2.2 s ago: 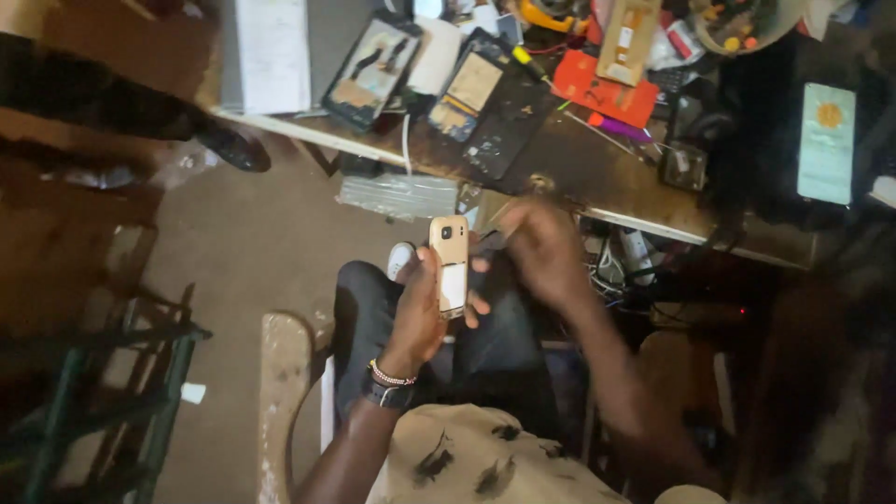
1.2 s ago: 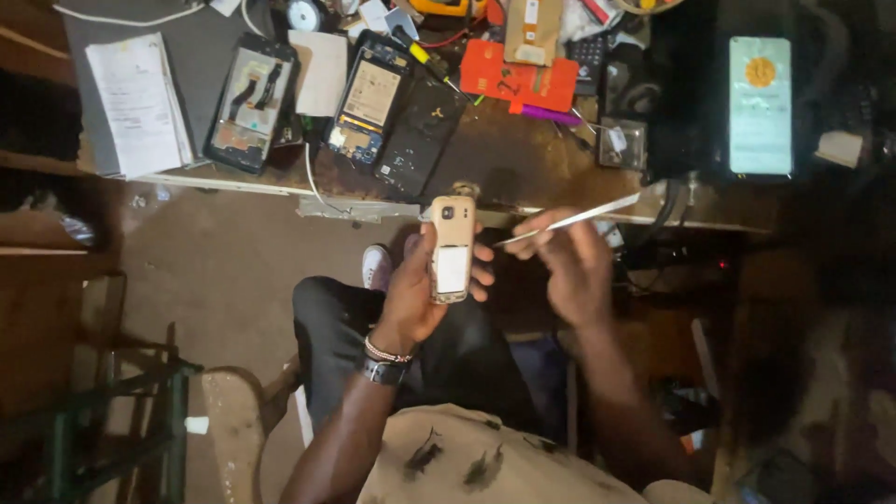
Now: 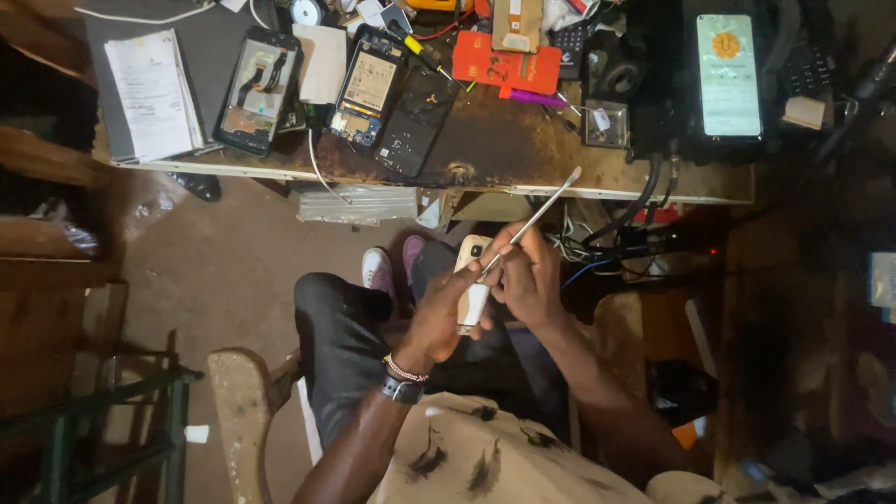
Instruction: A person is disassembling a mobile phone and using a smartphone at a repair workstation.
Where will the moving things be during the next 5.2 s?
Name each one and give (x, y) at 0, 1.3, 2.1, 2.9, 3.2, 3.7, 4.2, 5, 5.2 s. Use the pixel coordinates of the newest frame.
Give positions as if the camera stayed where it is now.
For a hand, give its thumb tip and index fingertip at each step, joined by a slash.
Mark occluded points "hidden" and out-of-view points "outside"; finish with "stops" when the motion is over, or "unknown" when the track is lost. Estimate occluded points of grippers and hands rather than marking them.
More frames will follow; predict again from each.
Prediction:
white phone battery: (473, 304) (460, 297) (532, 297) (542, 305) (538, 304) (531, 302) (533, 309) (523, 307) (510, 304)
thin metal pry tool: (531, 223) (493, 280) (600, 262) (600, 262) (598, 261) (594, 261) (595, 262) (586, 260) (582, 268)
left hand: (479, 261)/(494, 279) (454, 250)/(487, 254) (426, 250)/(494, 243) (431, 255)/(500, 249) (430, 253)/(499, 246) stops
right hand: (504, 240)/(491, 254) (473, 296)/(475, 274) (552, 297)/(557, 280) (556, 301)/(544, 277) (553, 300)/(541, 276) (550, 298)/(537, 277) (551, 297)/(537, 280) (541, 298)/(526, 279) (529, 296)/(518, 276)

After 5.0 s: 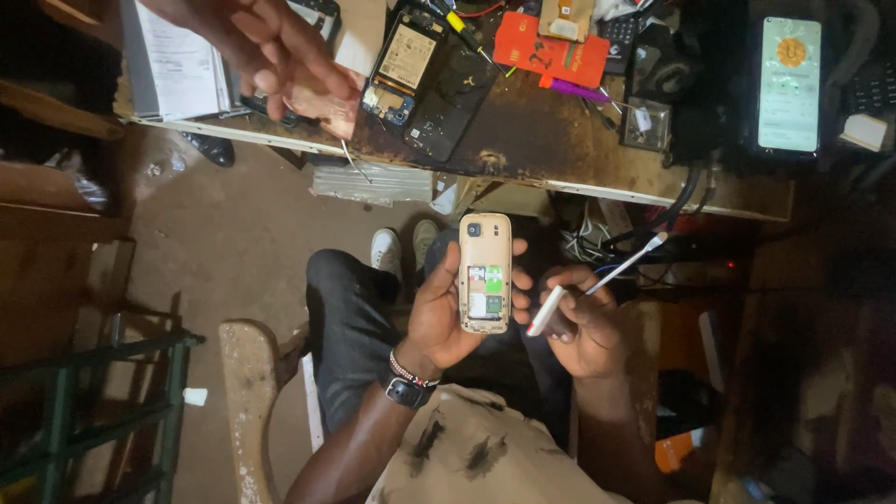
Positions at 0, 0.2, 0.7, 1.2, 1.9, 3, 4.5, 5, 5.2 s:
gold mobile phone: (484, 273) (486, 273) (489, 271) (495, 275) (495, 273) (488, 273) (507, 300) (516, 310) (513, 307)
white phone battery: (546, 311) (532, 306) (496, 303) (495, 298) (497, 295) (493, 293) (509, 334) stops
thin metal pry tool: (619, 270) (614, 277) (535, 276) (522, 290) (529, 270) (553, 120) stops
left hand: (454, 247)/(522, 245) (455, 246)/(522, 244) (465, 250)/(516, 241) (468, 249)/(519, 246) (470, 247)/(520, 250) (460, 252)/(503, 249) (523, 322)/(529, 296) (526, 313)/(531, 300) (522, 310)/(527, 299)
right hand: (565, 303)/(552, 282) (554, 300)/(543, 278) (505, 300)/(518, 279) (510, 284)/(520, 270) (504, 304)/(521, 271) (501, 306)/(500, 261) (531, 315)/(521, 298) (532, 318)/(534, 272) (531, 314)/(530, 268)

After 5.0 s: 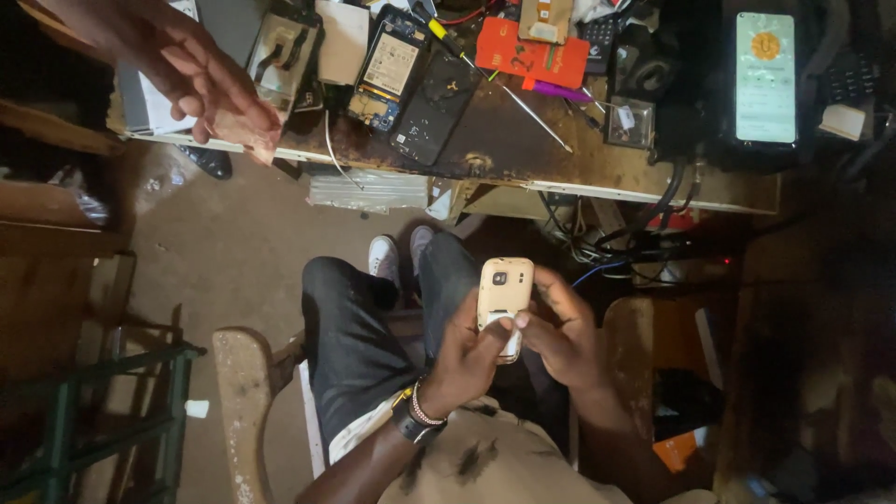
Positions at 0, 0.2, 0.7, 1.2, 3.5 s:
gold mobile phone: (503, 307) (499, 304) (494, 297) (383, 266) hidden
white phone battery: (503, 335) (499, 330) (494, 323) (396, 287) hidden
left hand: (511, 309)/(516, 296) (506, 306)/(512, 295) (496, 306)/(502, 294) (363, 276)/(401, 242) unknown
right hand: (520, 314)/(521, 270) (518, 310)/(517, 265) (502, 305)/(501, 263) (492, 278)/(481, 261) (562, 272)/(554, 267)

